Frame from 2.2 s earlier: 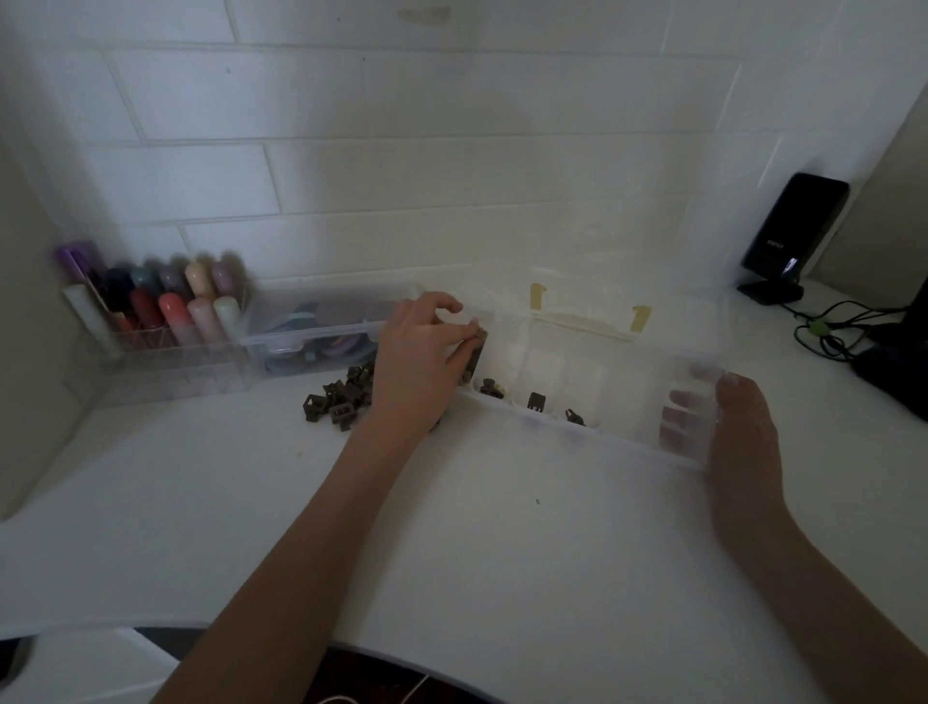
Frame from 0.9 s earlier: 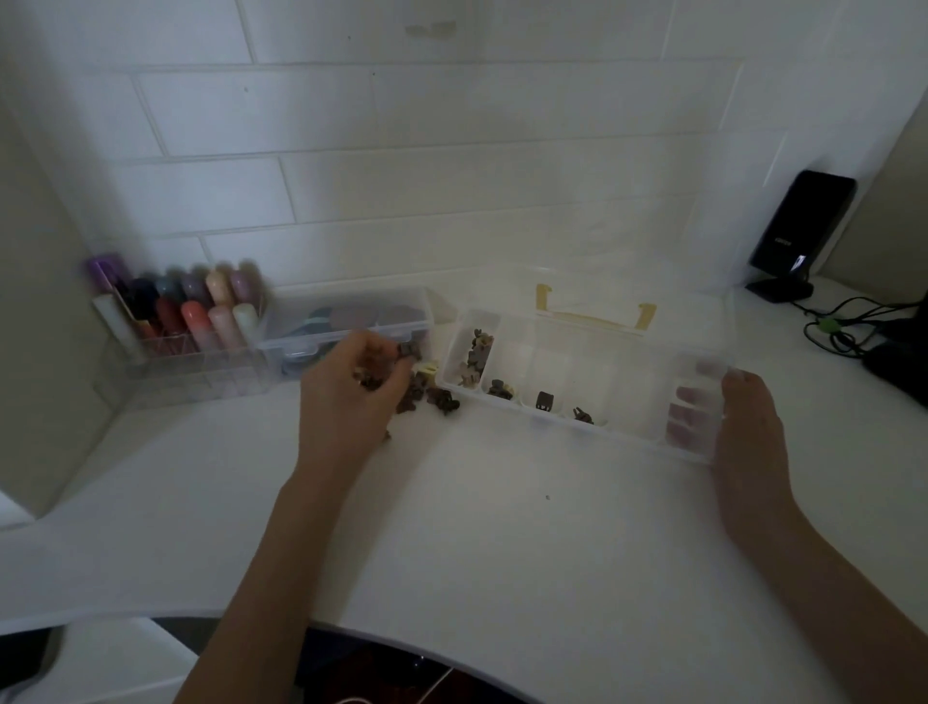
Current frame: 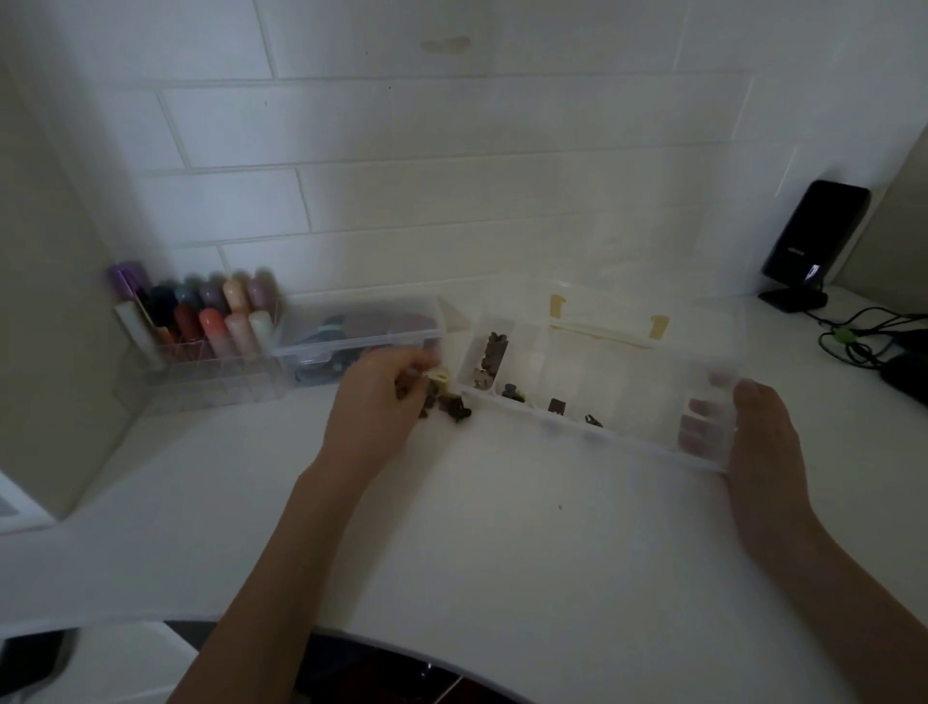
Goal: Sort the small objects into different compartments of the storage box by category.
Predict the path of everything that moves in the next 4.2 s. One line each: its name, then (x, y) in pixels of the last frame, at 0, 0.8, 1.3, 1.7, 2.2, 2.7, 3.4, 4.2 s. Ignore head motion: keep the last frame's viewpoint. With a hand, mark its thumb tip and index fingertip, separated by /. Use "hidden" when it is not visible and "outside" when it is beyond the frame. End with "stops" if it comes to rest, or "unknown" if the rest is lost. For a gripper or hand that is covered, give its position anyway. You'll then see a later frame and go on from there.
dark round openwork hair clip: (455, 408) (432, 372) (539, 349) (495, 345) (503, 380) (527, 379) (559, 377) (631, 434)
left hand: (420, 379)/(437, 362) (430, 390)/(420, 366) (539, 359)/(540, 336) (497, 358)/(491, 324) (516, 386)/(519, 388) (503, 343)/(502, 369) (571, 379)/(574, 369) (607, 361)/(617, 346)

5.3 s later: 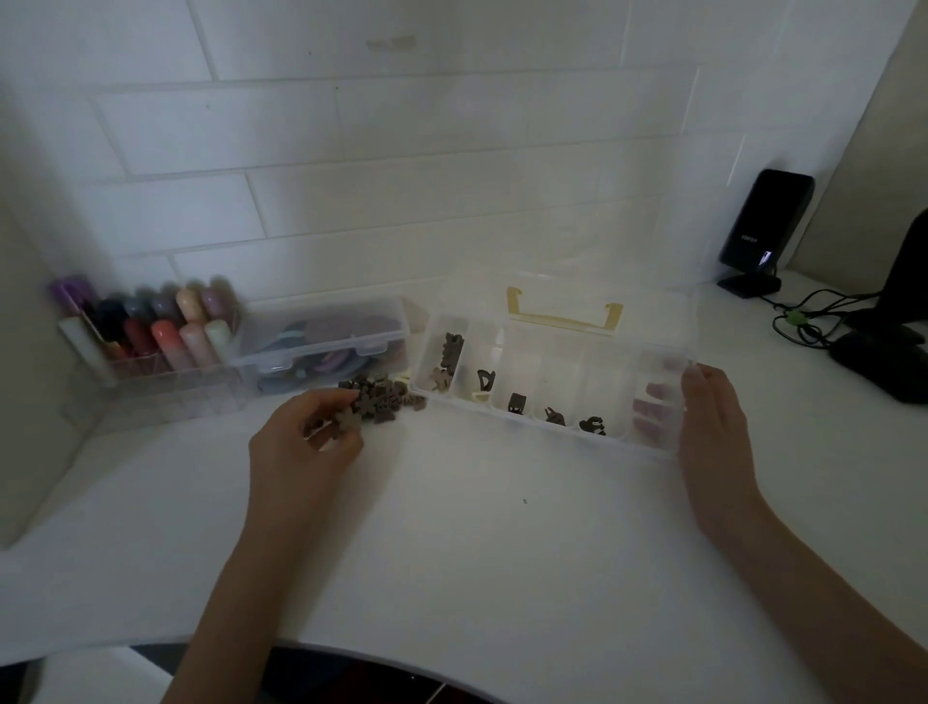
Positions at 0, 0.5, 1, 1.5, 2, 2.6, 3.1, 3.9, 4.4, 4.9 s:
small taupe hair clip: (347, 421) (429, 366) (439, 381) (439, 381) (439, 381) hidden hidden hidden hidden hidden
small brown hair clip: hidden hidden hidden hidden (359, 406) (450, 326) (440, 339) stops
brown square hair clip: hidden hidden hidden hidden hidden hidden (346, 436) (426, 389) (471, 360) (525, 384)
left hand: (352, 431)/(359, 396) (431, 371)/(429, 353) (402, 367)/(434, 338) (388, 416)/(376, 383) (369, 416)/(364, 399) (442, 340)/(434, 333) (361, 448)/(349, 417) (428, 404)/(422, 382) (474, 364)/(465, 352) (521, 388)/(517, 372)

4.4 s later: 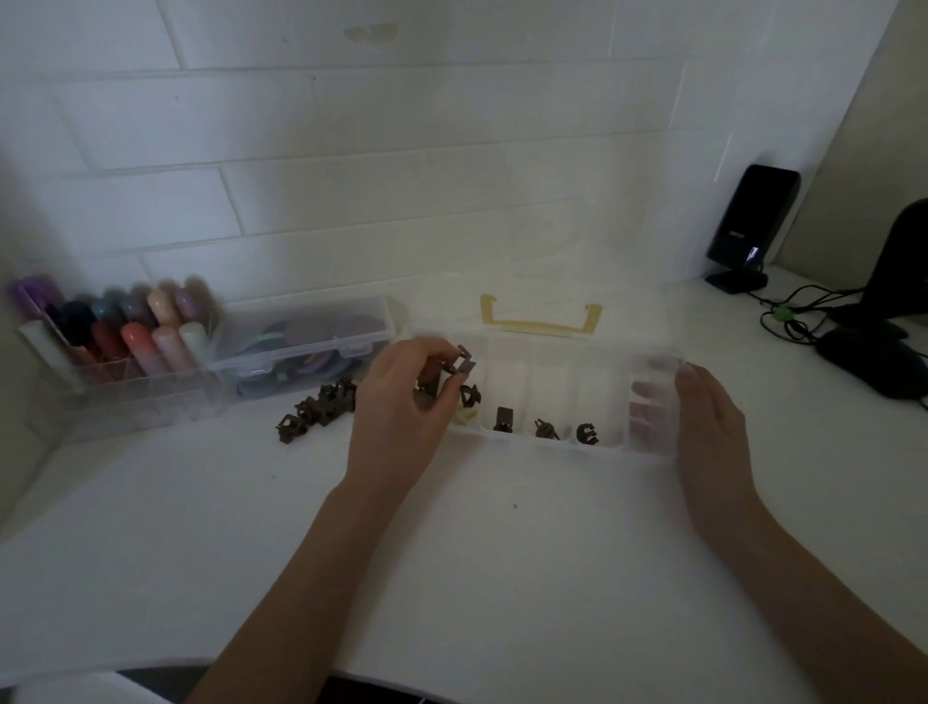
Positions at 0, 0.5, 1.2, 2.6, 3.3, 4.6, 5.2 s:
brown square hair clip: (458, 361) (514, 385) (500, 416) (500, 416) (500, 416) hidden hidden
brown square hair clip: hidden (313, 412) (309, 412) (506, 397) (505, 400) hidden hidden
dark brown square hair clip: (289, 428) (289, 428) (289, 428) (289, 428) (307, 431) (473, 384) (530, 398)
left hand: (461, 367)/(452, 354) (510, 390)/(506, 374) (315, 416)/(320, 382) (520, 385)/(506, 384) (318, 430)/(313, 418) (495, 388)/(471, 356) (334, 362)/(342, 334)

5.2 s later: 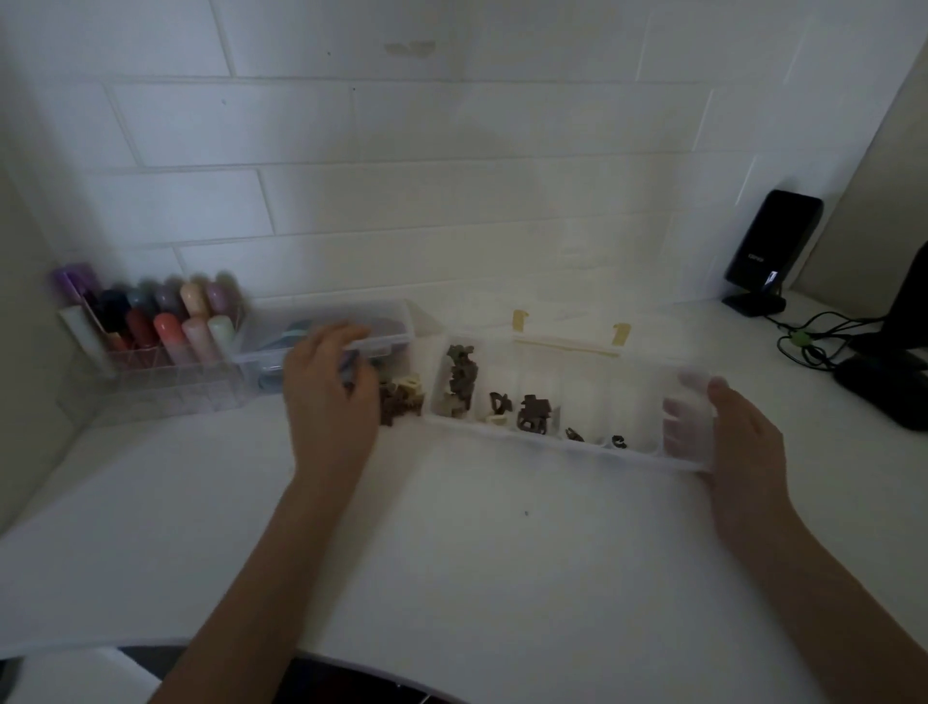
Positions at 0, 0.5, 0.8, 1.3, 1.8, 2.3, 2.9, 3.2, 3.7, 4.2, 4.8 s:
clear compartment storage box with yellow handle: (568, 401) (613, 394) (613, 394) (608, 395) (599, 396) stops
pile of small hair clips: (397, 398) (371, 393) (361, 413) (381, 429) (436, 463) (456, 471) stops
small dark brown hair clip: hidden hidden hidden hidden hidden hidden (438, 430) (430, 400) (483, 350) (495, 355) hidden
left hand: (357, 360)/(366, 334) (435, 391)/(439, 374) (416, 411)/(412, 404) (423, 426)/(410, 401) (424, 384)/(459, 401) (439, 435)/(455, 404) (425, 440)/(439, 426) (431, 412)/(429, 399) (479, 361)/(472, 348) (420, 339)/(440, 351) (408, 429)/(416, 426)
right hand: (713, 379)/(678, 374) (751, 374)/(714, 371) (752, 375)/(715, 370) (747, 375)/(710, 369) (739, 375)/(703, 371) stops

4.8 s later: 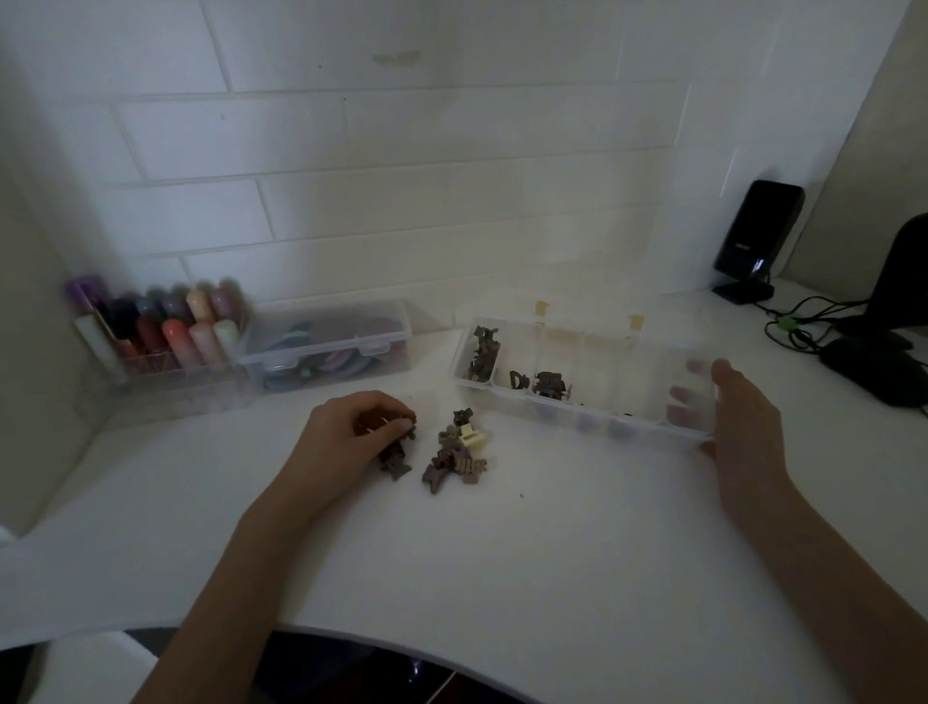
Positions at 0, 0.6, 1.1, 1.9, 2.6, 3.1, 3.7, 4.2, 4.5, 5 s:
gray-brown flower hair clip: (405, 430) (403, 404) (445, 374) (483, 355) hidden hidden hidden hidden hidden hidden
dark brown claw hair clip: (463, 417) (463, 417) (463, 417) (463, 416) (469, 402) (469, 376) (549, 366) stops
left hand: (407, 420)/(415, 417) (397, 393)/(410, 402) (444, 374)/(438, 370) (459, 412)/(454, 408) (459, 408)/(456, 400) (472, 383)/(468, 374) (500, 374)/(536, 367) (444, 386)/(486, 378) (475, 453)/(486, 426) (494, 416)/(489, 403)

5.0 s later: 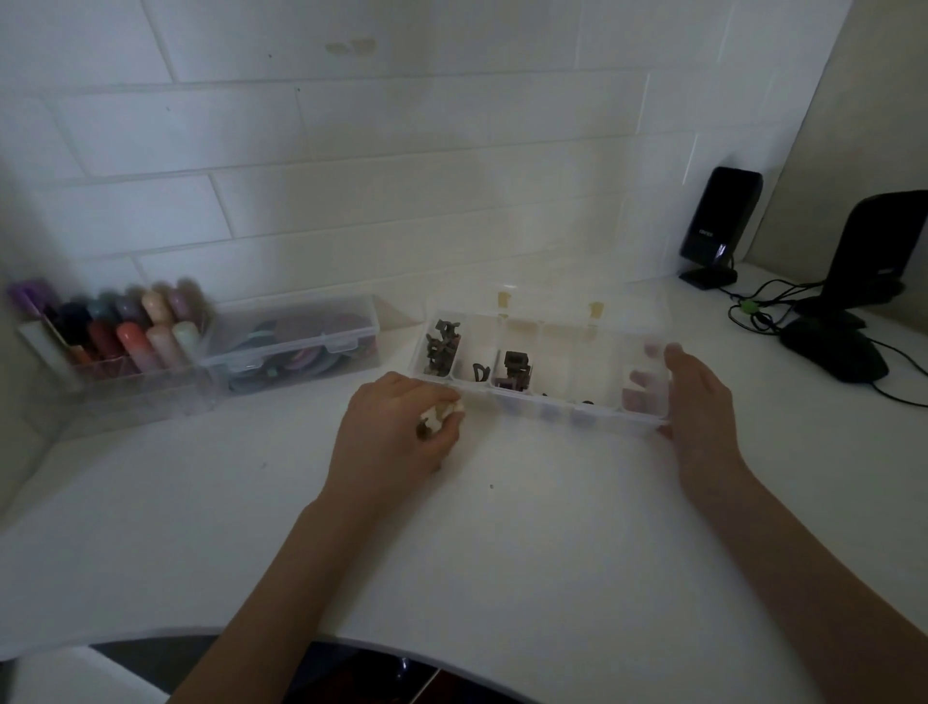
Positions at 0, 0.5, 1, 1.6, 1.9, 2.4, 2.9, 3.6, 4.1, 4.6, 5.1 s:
clear compartment storage box with yellow handle: (547, 369) (546, 372) (546, 369) (545, 368) (543, 369) (527, 369) stops
cream square hair clip: (439, 415) (475, 385) (508, 357) stops
tan claw hair clip: hidden hidden hidden (427, 410) (460, 339) (513, 355) (529, 403) stops
taupe star hair clip: hidden hidden (419, 436) hidden hidden hidden hidden (421, 432) (418, 374) (427, 329) (432, 335)
left hand: (460, 408)/(457, 395) (522, 337)/(514, 348) (456, 453)/(457, 410) (444, 411)/(443, 384) (482, 338)/(470, 327) (522, 358)/(518, 347) (517, 348)/(515, 356) (433, 428)/(431, 421) (418, 385)/(414, 368) (399, 344)/(412, 323) (412, 352)/(432, 330)
right hand: (671, 344)/(642, 345) (670, 344)/(644, 347) (673, 344)/(642, 346) (672, 346)/(642, 346) (672, 351)/(642, 345) (662, 351)/(634, 346) (656, 350)/(629, 347) (657, 349)/(630, 347) (656, 352)/(632, 349) stops

